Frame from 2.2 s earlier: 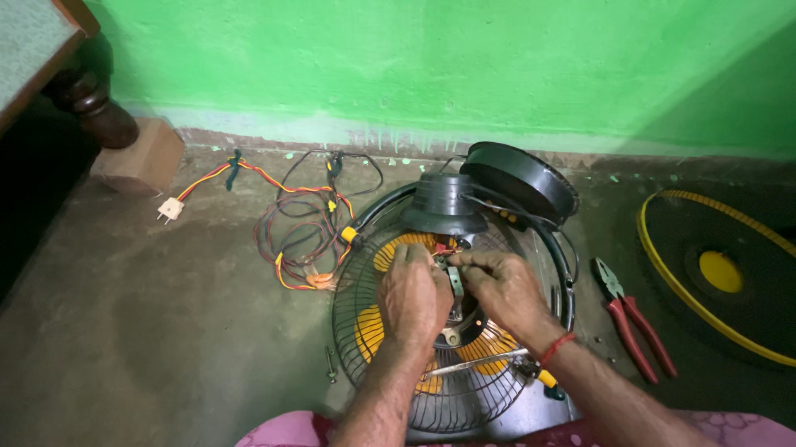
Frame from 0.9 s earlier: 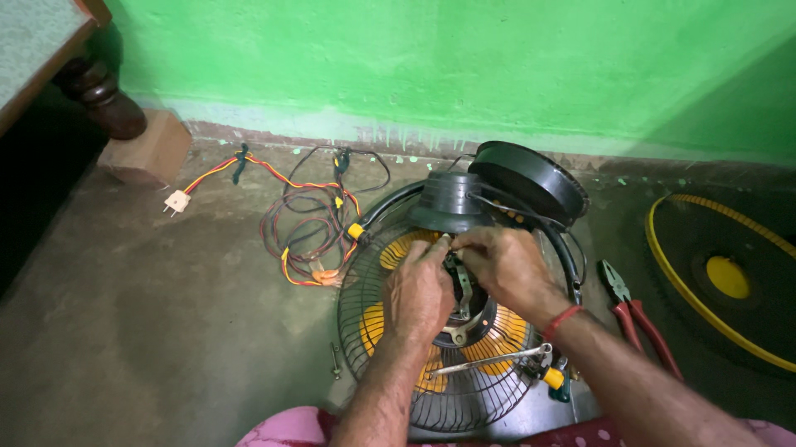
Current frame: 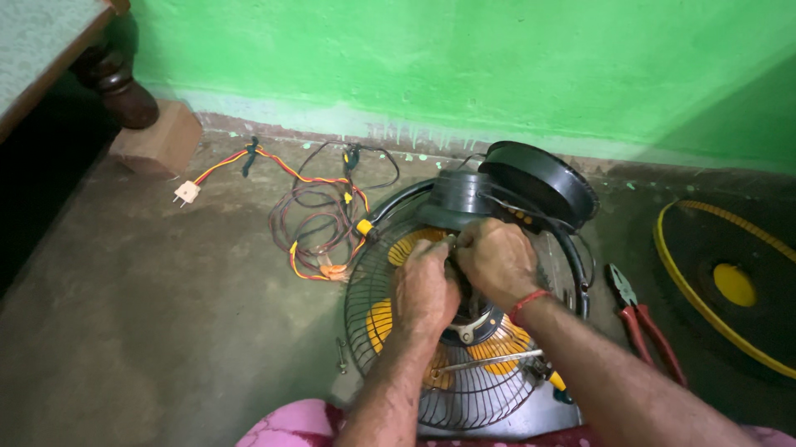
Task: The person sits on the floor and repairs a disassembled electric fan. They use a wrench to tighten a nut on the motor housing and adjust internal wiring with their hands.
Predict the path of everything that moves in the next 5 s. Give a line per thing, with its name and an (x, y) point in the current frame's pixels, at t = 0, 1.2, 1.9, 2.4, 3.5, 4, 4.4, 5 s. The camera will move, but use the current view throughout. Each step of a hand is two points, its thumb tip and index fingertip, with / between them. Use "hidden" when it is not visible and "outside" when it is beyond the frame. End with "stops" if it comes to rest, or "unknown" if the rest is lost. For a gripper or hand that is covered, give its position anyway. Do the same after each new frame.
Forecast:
right hand: (462, 246)/(462, 239) (460, 245)/(456, 238) (455, 244)/(464, 247) (458, 245)/(464, 250) (456, 245)/(468, 252) (468, 240)/(472, 240) (473, 261)/(469, 253) (470, 266)/(464, 252)

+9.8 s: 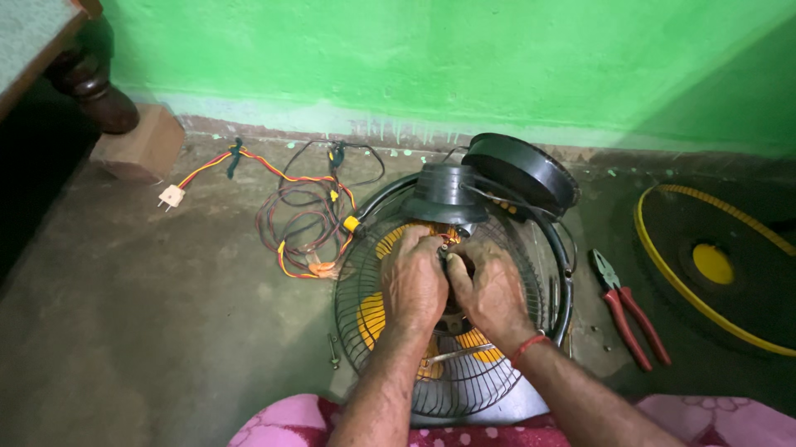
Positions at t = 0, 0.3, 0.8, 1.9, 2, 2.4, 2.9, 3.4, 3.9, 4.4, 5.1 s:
silver metal wrench: (471, 350) (471, 350) (471, 350) (471, 350) (471, 350) (471, 350) (471, 350) (471, 350) (472, 350) (475, 349) (514, 289)
right hand: (454, 259)/(455, 249) (454, 260)/(456, 250) (454, 259)/(453, 249) (457, 259)/(455, 247) (455, 259)/(453, 251) (455, 258)/(454, 246) (454, 260)/(453, 250) (457, 261)/(459, 243) (472, 354)/(465, 337) (472, 351)/(464, 334) (516, 295)/(512, 294)

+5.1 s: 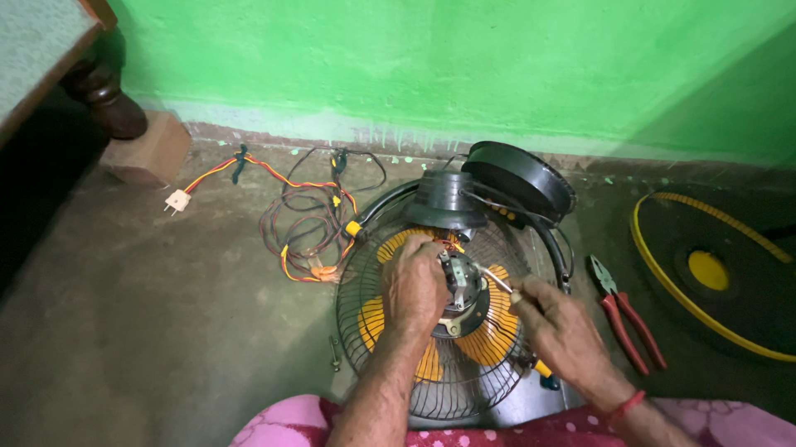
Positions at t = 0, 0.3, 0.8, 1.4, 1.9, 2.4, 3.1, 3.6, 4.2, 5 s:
silver metal wrench: (514, 293) (501, 273) (506, 263) (508, 256) (494, 283) (493, 281) (505, 253) (500, 270) (496, 276) (502, 260)
right hand: (515, 300)/(511, 299) (507, 283)/(497, 264) (491, 263)/(478, 246) (495, 259)/(479, 245) (488, 285)/(475, 265) (497, 285)/(478, 253) (508, 262)/(476, 240) (506, 271)/(475, 252) (506, 280)/(478, 244) (526, 266)/(472, 246)

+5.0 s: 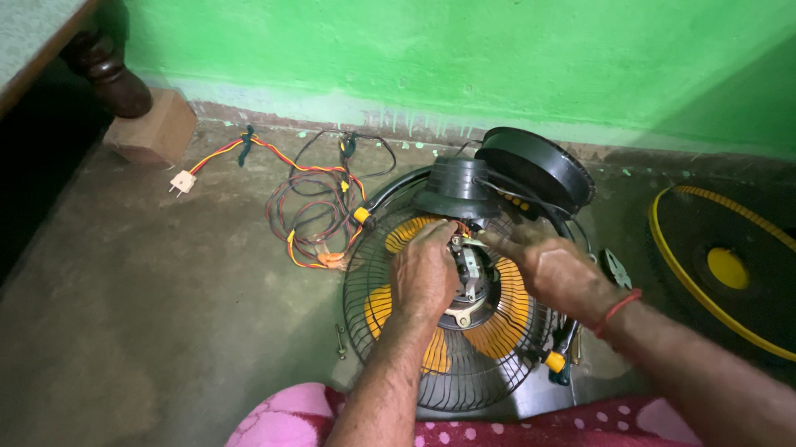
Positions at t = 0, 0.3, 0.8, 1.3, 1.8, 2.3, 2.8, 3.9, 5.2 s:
silver metal wrench: (514, 252) (503, 273) (507, 266) (512, 253) (512, 256) (503, 273) (513, 254) (503, 279) (489, 292)
right hand: (537, 259)/(482, 237) (525, 283)/(482, 240) (524, 270)/(488, 230) (533, 264)/(488, 230) (532, 265)/(480, 230) (526, 284)/(494, 234) (527, 262)/(489, 229) (513, 284)/(496, 253) (477, 303)/(476, 300)

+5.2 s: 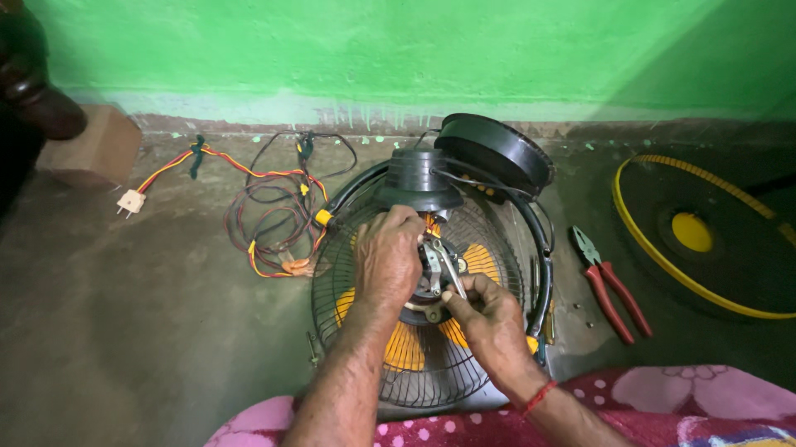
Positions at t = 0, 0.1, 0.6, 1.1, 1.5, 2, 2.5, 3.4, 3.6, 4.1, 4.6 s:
silver metal wrench: (458, 283) (457, 283) (471, 273) (457, 244) (458, 247) (455, 248) (468, 255) (476, 242) (470, 253) (473, 246) (475, 242)
right hand: (446, 296)/(445, 292) (448, 297)/(447, 293) (469, 279)/(469, 275) (439, 258)/(439, 250) (436, 259)/(436, 249) (438, 254)/(436, 254) (468, 262)/(452, 235) (470, 249)/(450, 232) (462, 256)/(440, 238) (467, 250)/(445, 233) (469, 251)/(441, 231)

